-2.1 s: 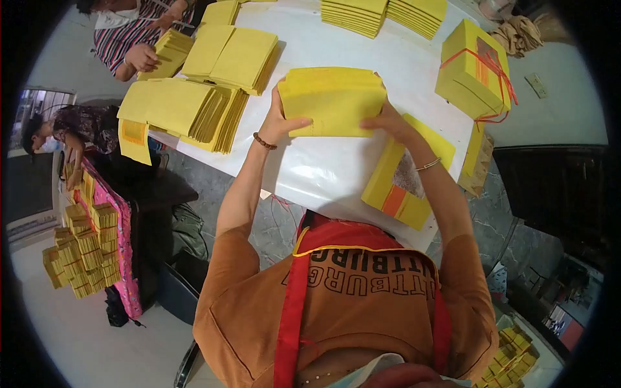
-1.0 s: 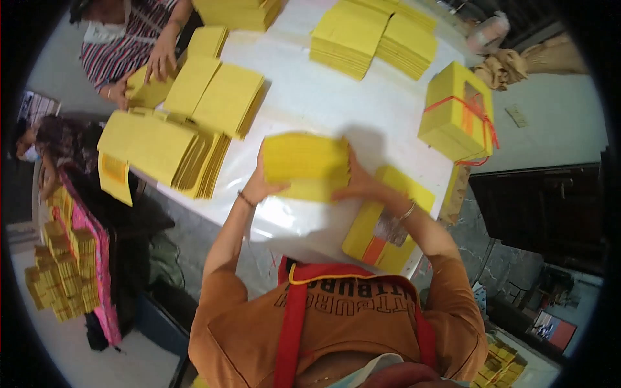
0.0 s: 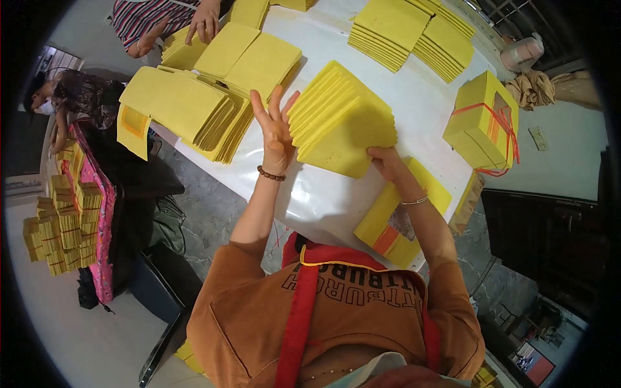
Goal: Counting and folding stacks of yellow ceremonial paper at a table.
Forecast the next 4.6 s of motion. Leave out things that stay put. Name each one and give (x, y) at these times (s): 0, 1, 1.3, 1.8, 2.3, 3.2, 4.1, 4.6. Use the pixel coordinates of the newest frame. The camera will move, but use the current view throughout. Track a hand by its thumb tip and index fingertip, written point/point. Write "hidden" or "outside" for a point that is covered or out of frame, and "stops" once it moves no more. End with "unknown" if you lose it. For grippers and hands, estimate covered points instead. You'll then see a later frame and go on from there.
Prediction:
thick stack of folded yellow paper: (342, 118) (353, 130) (352, 124) (350, 119) (360, 125) (334, 135) (352, 127) (380, 131)
left hand: (275, 147)/(254, 92) (343, 172)/(312, 109) (346, 158)/(323, 101) (340, 163)/(317, 101) (349, 157)/(377, 92) (313, 161)/(307, 111) (317, 125)/(306, 95) (343, 123)/(344, 97)
right hand: (364, 149)/(362, 131) (348, 157)/(353, 124) (349, 154)/(351, 124) (348, 149)/(354, 116) (348, 146)/(358, 108) (353, 171)/(365, 126) (378, 131)/(373, 119) (400, 148)/(382, 141)

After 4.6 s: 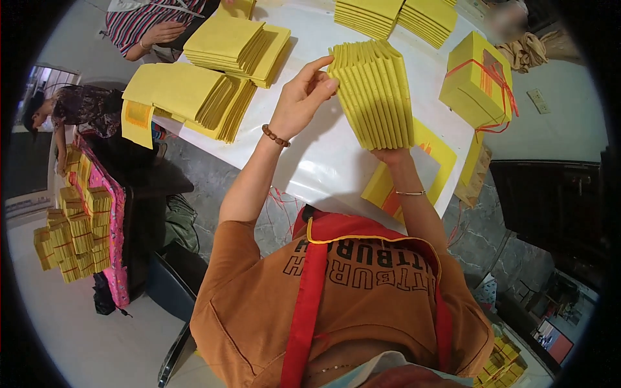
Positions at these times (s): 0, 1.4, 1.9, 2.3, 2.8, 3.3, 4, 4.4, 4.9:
thick stack of folded yellow paper: (374, 94) (375, 116) (377, 113) (377, 109) (377, 109) (374, 110) (361, 103) (347, 121) (364, 83)
thin yellow paper packet: hidden hidden hidden hidden hidden hidden hidden (341, 98) (286, 68)
left hand: (332, 81)/(332, 61) (360, 98)/(334, 65) (356, 93)/(331, 62) (353, 93)/(330, 60) (348, 89)/(346, 64) (367, 94)/(341, 65) (330, 106)/(349, 80) (322, 113)/(333, 98) (278, 97)/(280, 75)
right hand: (395, 109)/(376, 103) (385, 119)/(361, 106) (389, 117)/(364, 101) (390, 115)/(365, 99) (388, 113)/(364, 95) (386, 114)/(361, 97) (381, 97)/(367, 92) (370, 93)/(358, 94) (382, 92)/(399, 82)

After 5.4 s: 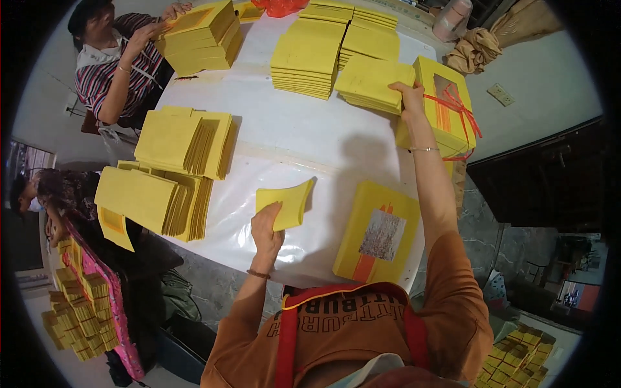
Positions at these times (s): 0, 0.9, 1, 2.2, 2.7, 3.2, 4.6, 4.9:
thin yellow paper packet: (286, 202) (286, 208) (288, 207) (312, 131) (301, 116) stops
left hand: (279, 218)/(280, 205) (284, 222)/(284, 210) (285, 222)/(284, 209) (296, 138)/(311, 123) (291, 129)/(302, 116) (304, 136)/(300, 111) (345, 265)/(350, 257) (347, 256)/(346, 251)
right hand: (389, 84)/(409, 80) (402, 80)/(387, 82) (406, 83)/(392, 86) (439, 194)/(440, 183) (427, 244)/(427, 238) (421, 245)/(415, 236) (382, 254)/(379, 248) (399, 249)/(382, 246)

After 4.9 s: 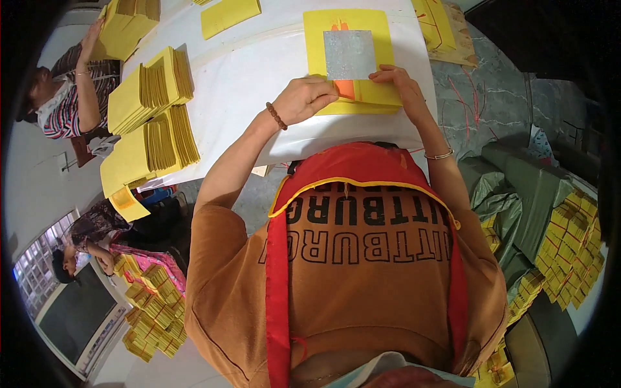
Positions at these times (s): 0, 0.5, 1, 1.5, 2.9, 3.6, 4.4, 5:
yellow paper packet with silver foil: (349, 58) (349, 53) (350, 61) (349, 48) (347, 46) (333, 8) (235, 12) (226, 11)
left hand: (334, 99)/(332, 96) (328, 88)/(327, 88) (311, 89)/(326, 78) (311, 56)/(306, 70) (357, 91)/(362, 61) (310, 26)/(321, 8) (233, 28)/(242, 9) (311, 85)/(314, 58)
right hand: (394, 74)/(375, 80) (385, 84)/(375, 77) (386, 93)/(378, 77) (378, 55)/(385, 44) (366, 82)/(372, 56) (362, 92)/(374, 55) (367, 100)/(371, 67) (397, 111)/(409, 98)

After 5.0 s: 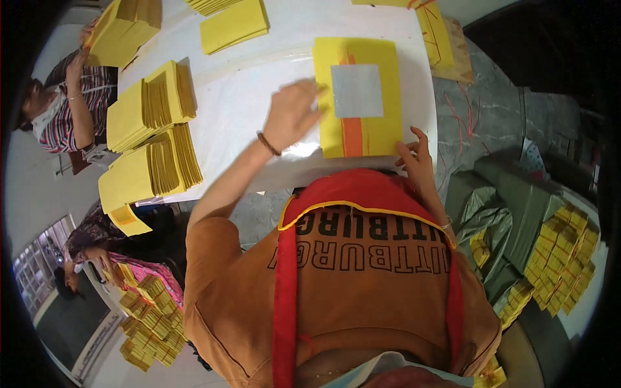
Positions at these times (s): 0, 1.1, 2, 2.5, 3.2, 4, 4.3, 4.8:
yellow paper packet with silver foil: (357, 96) (358, 90) (360, 85) stops
left hand: (320, 115)/(324, 89) (341, 148)/(347, 123) (339, 125)/(340, 125) (329, 123)/(342, 104) (325, 97)/(322, 95) (322, 88)/(312, 70) (364, 100)/(363, 74) (360, 113)/(364, 86)
right hand: (401, 143)/(411, 128) (389, 124)/(386, 108) (412, 111)/(387, 114) (388, 124)/(387, 105) (385, 111)/(385, 100) (380, 94)/(386, 78) (375, 96)/(382, 77) (365, 117)/(372, 89)

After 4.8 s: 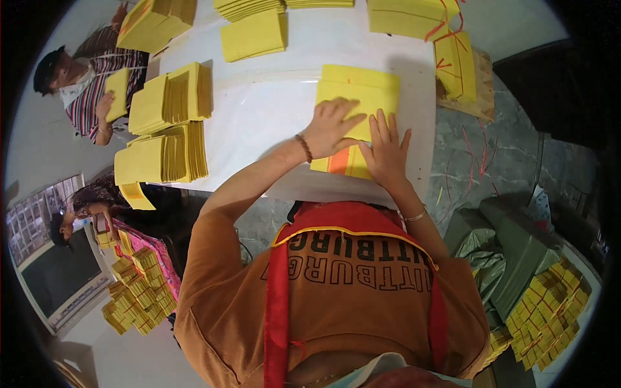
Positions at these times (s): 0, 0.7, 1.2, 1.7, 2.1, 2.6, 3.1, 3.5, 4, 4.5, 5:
yellow paper packet with silver foil: (357, 113) (254, 32) (263, 39) (254, 40) stops
left hand: (357, 140)/(364, 115) (250, 44)/(261, 25) (260, 59)/(270, 34) (330, 148)/(345, 124) (334, 172)/(347, 150) (335, 153)/(336, 151) (333, 146)/(337, 148) (333, 147)/(336, 145) (311, 141)/(329, 131) (323, 124)/(321, 128) (323, 118)/(316, 104)
right hand: (362, 143)/(374, 118) (373, 147)/(385, 119) (371, 149)/(378, 125) (369, 144)/(375, 121) (377, 138)/(376, 126) (390, 131)/(376, 129) (398, 129)/(379, 126) (379, 147)/(373, 130) (388, 157)/(376, 145) (380, 130)/(396, 109) (382, 126)/(403, 103)

